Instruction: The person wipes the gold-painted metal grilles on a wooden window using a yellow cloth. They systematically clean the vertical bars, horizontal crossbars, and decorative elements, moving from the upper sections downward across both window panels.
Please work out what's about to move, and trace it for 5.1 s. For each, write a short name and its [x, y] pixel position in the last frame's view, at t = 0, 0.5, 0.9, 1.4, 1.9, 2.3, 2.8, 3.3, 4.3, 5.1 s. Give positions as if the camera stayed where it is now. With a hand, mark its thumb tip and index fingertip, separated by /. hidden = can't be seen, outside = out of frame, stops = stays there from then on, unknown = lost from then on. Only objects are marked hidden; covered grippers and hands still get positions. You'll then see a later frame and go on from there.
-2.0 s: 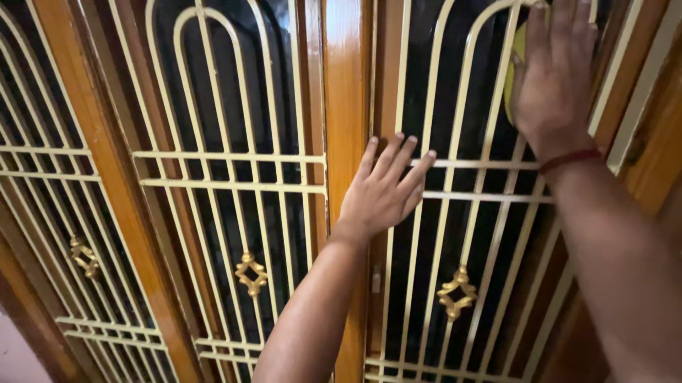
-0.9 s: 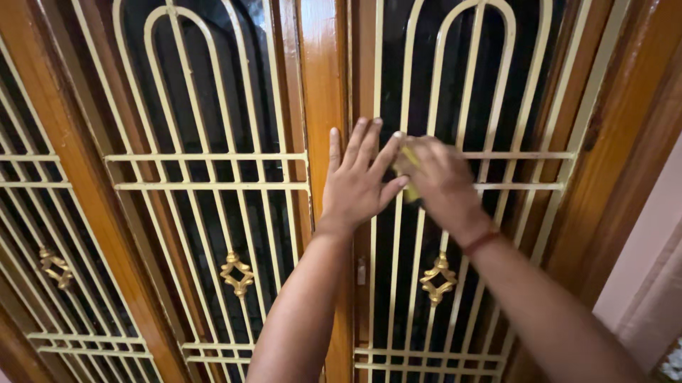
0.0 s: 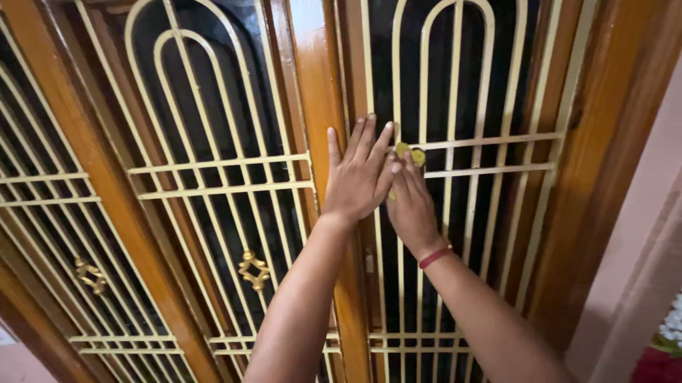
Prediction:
yellow cleaning cloth: [408, 160] [401, 175] [422, 189] [481, 175] [434, 183] [419, 173] [457, 175] [435, 178] [390, 182] [411, 197]
left hand: [399, 164]/[387, 123] [397, 200]/[396, 161] [412, 197]/[411, 153] [489, 188]/[486, 164] [417, 188]/[432, 161] [417, 186]/[434, 152] [441, 198]/[465, 170] [524, 190]/[537, 164] [354, 193]/[385, 161] [396, 219]/[415, 192]
right hand: [387, 186]/[388, 160] [394, 201]/[386, 161] [489, 178]/[488, 143] [520, 156]/[524, 131] [514, 165]/[521, 131] [518, 162]/[529, 130] [523, 160]/[533, 129] [537, 150]/[554, 120] [508, 174]/[517, 139] [492, 185]/[509, 136]

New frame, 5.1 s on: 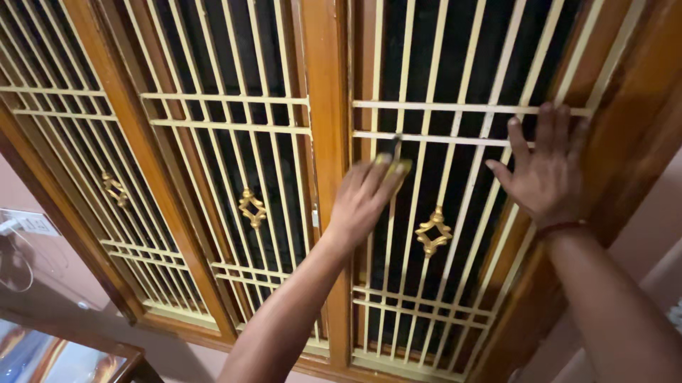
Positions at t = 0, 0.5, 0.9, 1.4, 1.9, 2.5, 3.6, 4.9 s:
yellow cleaning cloth: [396, 166] [397, 174] [414, 188] [419, 186] [434, 195] [442, 218] [473, 242] [505, 160]
left hand: [381, 186]/[400, 162] [383, 200]/[405, 170] [402, 194]/[421, 170] [404, 205]/[428, 175] [432, 209]/[448, 176] [441, 233]/[444, 201] [452, 242]/[474, 218] [513, 192]/[520, 160]
right hand: [488, 164]/[513, 112] [487, 168]/[509, 120] [485, 169]/[508, 118] [485, 171]/[510, 122] [486, 178]/[498, 127] [492, 173]/[506, 133] [514, 166]/[522, 137] [534, 166]/[539, 136]

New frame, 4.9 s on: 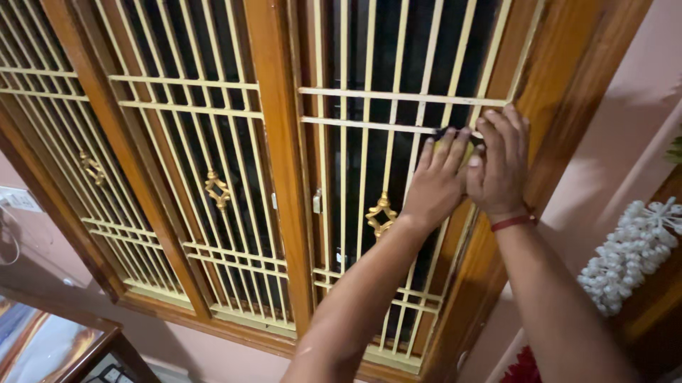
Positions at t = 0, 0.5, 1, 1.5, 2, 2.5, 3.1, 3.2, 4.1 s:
yellow cleaning cloth: [456, 147] [438, 263] [439, 254] [463, 163] [436, 194] [403, 265] [415, 186] [415, 206] [389, 228]
left hand: [463, 179]/[470, 147] [437, 278]/[446, 254] [429, 261]/[430, 243] [384, 206]/[393, 179] [350, 189]/[353, 157] stops
right hand: [474, 151]/[479, 122] [470, 166]/[472, 130] [426, 256]/[440, 230] [461, 174]/[477, 137] [434, 212]/[426, 193] [416, 275]/[401, 258] [415, 200]/[403, 188] [413, 227]/[397, 208] [395, 251]/[377, 231]

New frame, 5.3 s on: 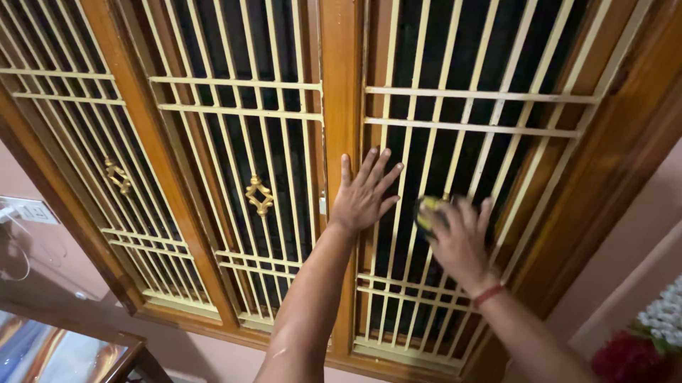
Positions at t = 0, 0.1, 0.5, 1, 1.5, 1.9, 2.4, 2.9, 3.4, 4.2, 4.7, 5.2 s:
yellow cleaning cloth: [432, 214] [436, 164] [425, 182] [427, 145] [426, 215] [415, 132] [395, 230] [395, 161] [387, 202] [393, 240] [405, 199] [391, 254]
left hand: [400, 199]/[401, 163] [400, 198]/[401, 162] [400, 200]/[401, 164] [396, 196]/[402, 164] [391, 195]/[396, 162] [392, 194]/[386, 156] [388, 199]/[391, 164] [375, 198]/[370, 160] [374, 204]/[384, 168] [378, 229]/[391, 199] [382, 209]/[397, 183] [378, 205]/[392, 178]
right hand: [424, 237]/[422, 209] [429, 187]/[424, 161] [419, 201]/[407, 187] [420, 164]/[412, 151] [412, 241]/[397, 228] [411, 152]/[401, 135] [403, 236]/[383, 226] [383, 183]/[377, 167] [389, 211]/[377, 210] [385, 259]/[377, 244] [401, 217]/[405, 200] [390, 266]/[389, 248]

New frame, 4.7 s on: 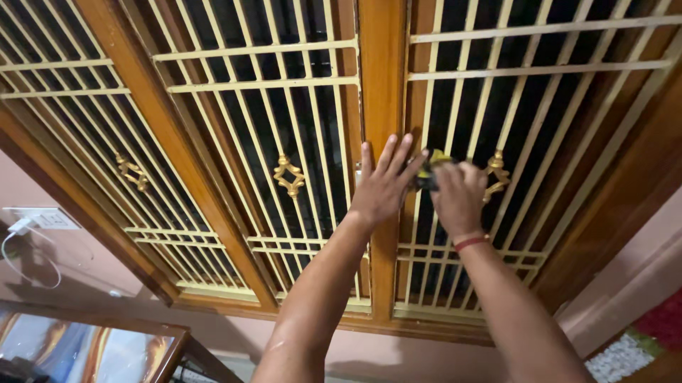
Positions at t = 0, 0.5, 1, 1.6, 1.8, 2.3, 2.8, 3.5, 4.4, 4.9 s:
yellow cleaning cloth: [435, 168] [423, 227] [436, 194] [453, 164] [447, 186] [441, 230] [480, 164] [481, 191] [517, 152] [504, 190]
left hand: [411, 182]/[427, 152] [407, 178]/[419, 147] [409, 176]/[417, 145] [405, 176]/[415, 144] [405, 176]/[414, 144] [407, 174]/[416, 141] [404, 176]/[414, 144] [405, 178]/[412, 144] [426, 178]/[432, 142] [471, 169]/[476, 126]
right hand: [432, 187]/[435, 169] [422, 240]/[419, 221] [446, 203]/[440, 188] [452, 186]/[441, 166] [451, 211]/[438, 186] [465, 239]/[434, 226] [477, 190]/[465, 171] [492, 220]/[459, 198] [522, 164]/[506, 157] [516, 211]/[491, 200]

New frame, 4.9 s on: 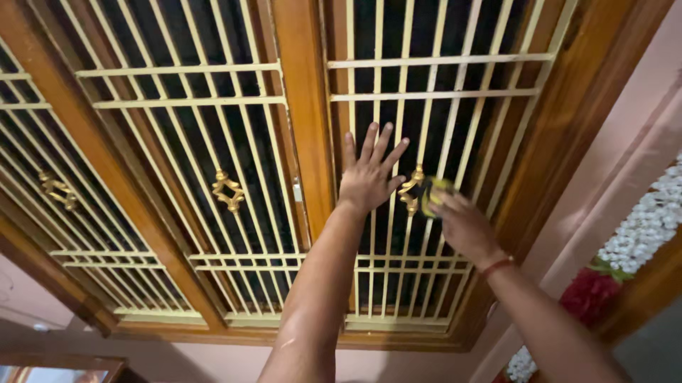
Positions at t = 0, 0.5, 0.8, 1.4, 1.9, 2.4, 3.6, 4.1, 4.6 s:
yellow cleaning cloth: [436, 196] [480, 117] [461, 184] [506, 133] [474, 191] [465, 213] [451, 203] [446, 156] [443, 204]
right hand: [447, 214]/[426, 206] [458, 148]/[459, 137] [445, 209]/[445, 200] [496, 159]/[491, 145] [465, 215]/[468, 212] [477, 221]/[467, 228] [448, 213]/[445, 217] [434, 184]/[422, 163] [436, 226]/[425, 209]

